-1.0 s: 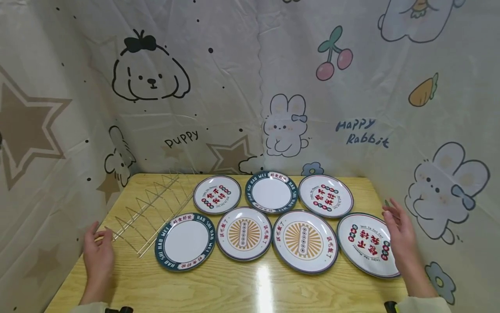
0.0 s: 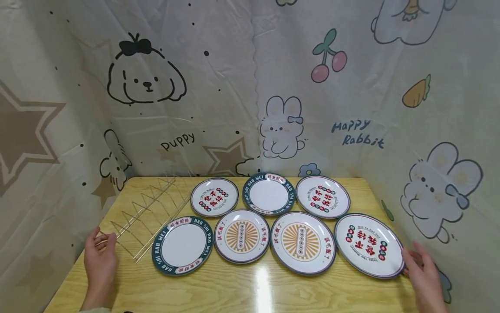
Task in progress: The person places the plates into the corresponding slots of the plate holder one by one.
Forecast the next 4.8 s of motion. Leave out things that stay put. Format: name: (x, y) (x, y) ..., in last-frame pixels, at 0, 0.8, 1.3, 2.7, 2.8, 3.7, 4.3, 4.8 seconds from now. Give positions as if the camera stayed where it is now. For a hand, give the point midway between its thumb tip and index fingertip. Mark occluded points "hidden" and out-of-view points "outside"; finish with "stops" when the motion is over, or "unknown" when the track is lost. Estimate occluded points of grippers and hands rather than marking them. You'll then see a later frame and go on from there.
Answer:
white plate with red characters: (370, 245) (369, 245) (369, 246) (375, 234) (372, 231) (327, 211) (284, 192) (261, 183)
right hand: (410, 244) (402, 259) (400, 259) (408, 246) (404, 242) (357, 215) (314, 194) (289, 187)

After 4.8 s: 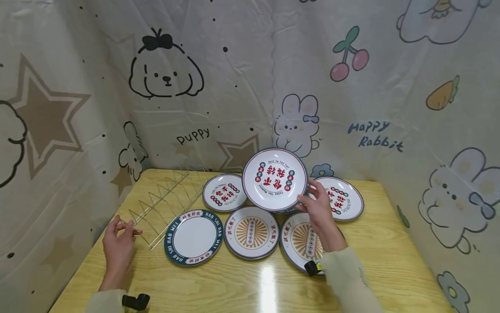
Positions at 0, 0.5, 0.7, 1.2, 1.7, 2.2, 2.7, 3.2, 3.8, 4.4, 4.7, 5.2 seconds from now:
white plate with red characters: (275, 180) (264, 175) (257, 173) (243, 168) (230, 161) (221, 155) (215, 155) (208, 159) (202, 164) (198, 164) (194, 163) (191, 163)
right hand: (301, 187) (287, 184) (279, 183) (264, 178) (247, 169) (235, 163) (230, 162) (224, 165) (219, 167) (215, 166) (210, 164) (206, 165)

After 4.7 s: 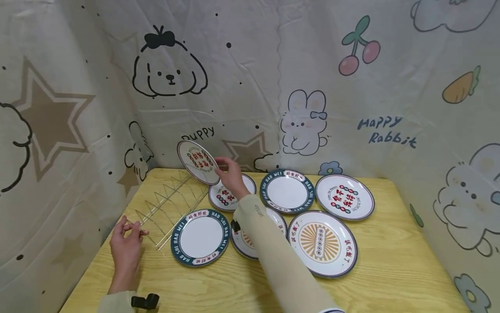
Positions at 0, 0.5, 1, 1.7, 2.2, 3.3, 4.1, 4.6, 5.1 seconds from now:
right hand: (215, 164) (211, 164) (214, 163) (220, 166) (259, 169) (381, 193) (370, 202) stops

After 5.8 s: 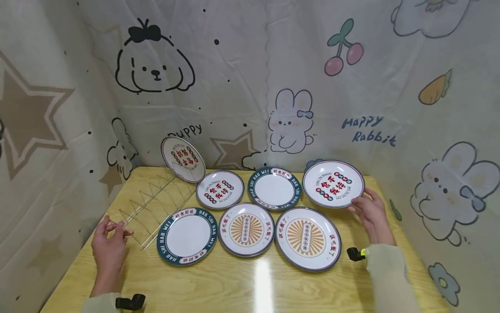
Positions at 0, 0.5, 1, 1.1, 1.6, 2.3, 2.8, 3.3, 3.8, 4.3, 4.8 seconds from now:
white plate with red characters: (333, 183) (328, 181) (309, 177) (304, 176) (279, 174) (242, 173) (222, 174) (212, 171) (207, 168) (201, 169) (197, 170)
right hand: (355, 193) (349, 189) (329, 187) (324, 186) (301, 182) (265, 180) (246, 179) (234, 178) (229, 175) (221, 175) (217, 175)

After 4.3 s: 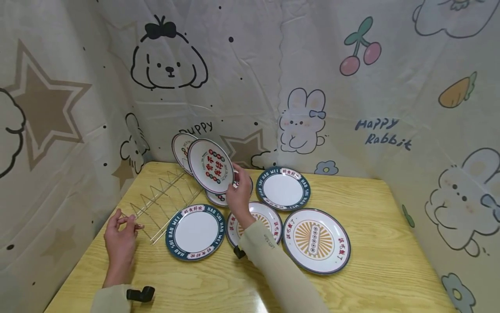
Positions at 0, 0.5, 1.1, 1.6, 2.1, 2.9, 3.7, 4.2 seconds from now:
white plate with red characters: (211, 166) (207, 168) (200, 168) (198, 167) (197, 165) (192, 163) (188, 162) (188, 162)
right hand: (230, 173) (226, 173) (218, 173) (216, 172) (214, 168) (210, 166) (209, 169) (209, 170)

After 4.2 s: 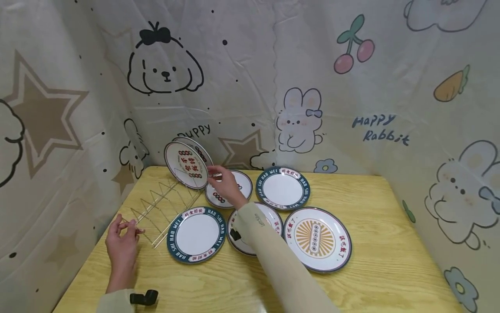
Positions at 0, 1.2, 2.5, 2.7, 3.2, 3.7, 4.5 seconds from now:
right hand: (208, 173) (268, 184) (347, 233) (344, 235) (344, 236) (347, 235) (350, 234)

